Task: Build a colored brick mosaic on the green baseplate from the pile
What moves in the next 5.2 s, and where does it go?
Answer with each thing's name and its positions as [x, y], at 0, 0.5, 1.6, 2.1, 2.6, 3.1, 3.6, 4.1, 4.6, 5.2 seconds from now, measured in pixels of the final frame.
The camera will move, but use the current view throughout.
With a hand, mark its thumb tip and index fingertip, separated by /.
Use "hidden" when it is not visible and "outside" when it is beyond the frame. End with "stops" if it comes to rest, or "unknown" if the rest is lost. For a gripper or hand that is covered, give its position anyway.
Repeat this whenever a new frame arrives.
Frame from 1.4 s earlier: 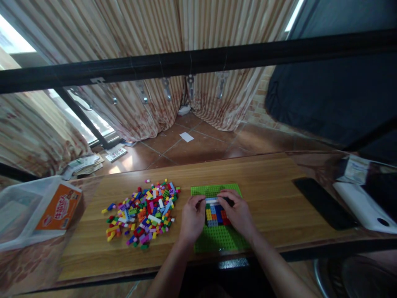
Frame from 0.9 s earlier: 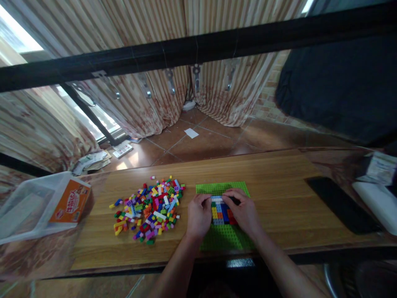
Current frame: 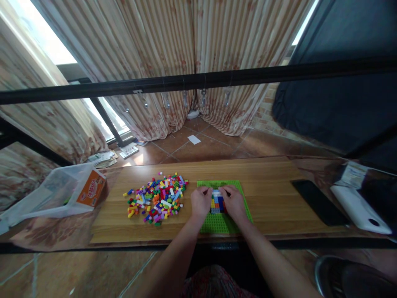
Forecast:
long red brick: hidden hidden hidden [162, 193] [171, 190] [228, 196] [223, 194] stops
left hand: [212, 189]/[214, 195] [202, 207]/[205, 202] [159, 219]/[162, 213] [160, 218]/[162, 213] [160, 218]/[160, 213] [186, 216]/[188, 210] [208, 199]/[208, 190] [217, 192]/[218, 188] stops
right hand: [220, 188]/[219, 192] [226, 190]/[224, 189] [163, 199]/[159, 191] [160, 197]/[160, 191] [171, 191]/[168, 192] [234, 196]/[232, 195] [230, 194]/[227, 194] [228, 192]/[226, 193] [235, 190]/[230, 191] [230, 193]/[227, 193]

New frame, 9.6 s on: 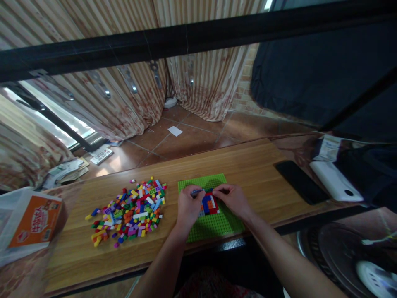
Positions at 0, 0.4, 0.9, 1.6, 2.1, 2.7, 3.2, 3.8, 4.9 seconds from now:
small lime green brick: hidden hidden hidden hidden hidden [122, 218] [124, 219] [162, 233] [214, 183]
small light blue brick: hidden hidden hidden hidden hidden hidden [121, 225] [158, 236] [161, 212]
left hand: [204, 192]/[204, 191] [199, 190]/[203, 192] [201, 195]/[202, 191] [137, 249]/[140, 239] [141, 247]/[144, 238] [142, 247]/[146, 239] [140, 246]/[141, 237] [162, 240]/[167, 239] [160, 214]/[162, 208]
right hand: [212, 192]/[212, 193] [213, 188]/[213, 193] [210, 193]/[213, 196] [157, 218]/[154, 219] [127, 219]/[124, 219] [120, 221]/[118, 220] [123, 220]/[126, 216] [160, 238]/[157, 233] [216, 186]/[212, 185]

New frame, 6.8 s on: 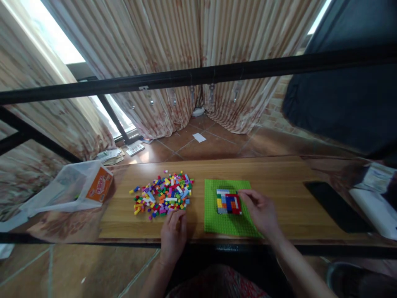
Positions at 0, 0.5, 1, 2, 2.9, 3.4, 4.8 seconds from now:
left hand: [184, 218]/[187, 214] [178, 224]/[182, 220] stops
right hand: [241, 194]/[237, 194] [195, 211]/[191, 213] [182, 215]/[177, 214] [197, 203]/[194, 205] [239, 191]/[236, 189] [238, 189]/[234, 191] [203, 202]/[200, 204]

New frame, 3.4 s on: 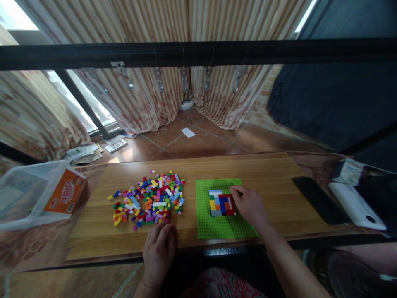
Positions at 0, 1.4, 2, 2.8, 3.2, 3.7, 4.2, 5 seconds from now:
long light blue brick: [175, 197] [175, 197] [174, 199] [199, 225] [224, 206] [224, 198] stops
left hand: [170, 231]/[174, 226] [169, 234]/[174, 230] [170, 234]/[175, 230] [195, 230]/[199, 226] [211, 212]/[214, 208] [215, 202]/[217, 200] [217, 200]/[217, 200] [220, 209]/[221, 198]
right hand: [232, 189]/[228, 191] [196, 207]/[193, 209] [179, 197]/[174, 198] [207, 227]/[201, 227] [231, 208]/[225, 208] [230, 199]/[227, 195] [228, 194]/[227, 193] [228, 195]/[228, 194]

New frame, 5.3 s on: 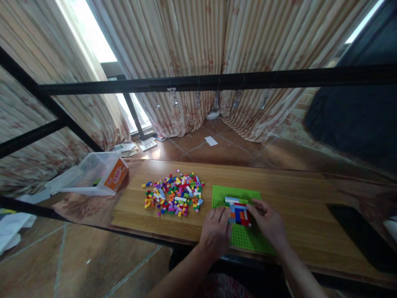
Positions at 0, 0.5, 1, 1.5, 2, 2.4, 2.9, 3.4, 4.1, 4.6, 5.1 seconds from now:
yellow brick: hidden hidden hidden hidden [146, 204] [148, 204] [155, 202] [197, 209] [197, 210] [205, 218] [215, 218]
yellow brick: hidden hidden hidden hidden hidden hidden [156, 205] [195, 214] [190, 211] stops
left hand: [230, 224]/[232, 210] [222, 230]/[226, 222] [222, 229]/[226, 223] [223, 231]/[226, 223] [175, 207]/[176, 200] [145, 211]/[143, 199] [159, 205]/[156, 198] [199, 219]/[197, 209] [189, 212]/[194, 202] [209, 221]/[208, 223] [218, 219]/[216, 224]
right hand: [248, 205]/[250, 201] [231, 223]/[228, 220] [231, 227]/[227, 222] [230, 228]/[228, 222] [231, 230]/[229, 222] [231, 230]/[230, 222] [226, 228]/[225, 222] [200, 213]/[199, 211] [202, 213]/[202, 211] [208, 220]/[207, 223] [221, 221]/[218, 225]

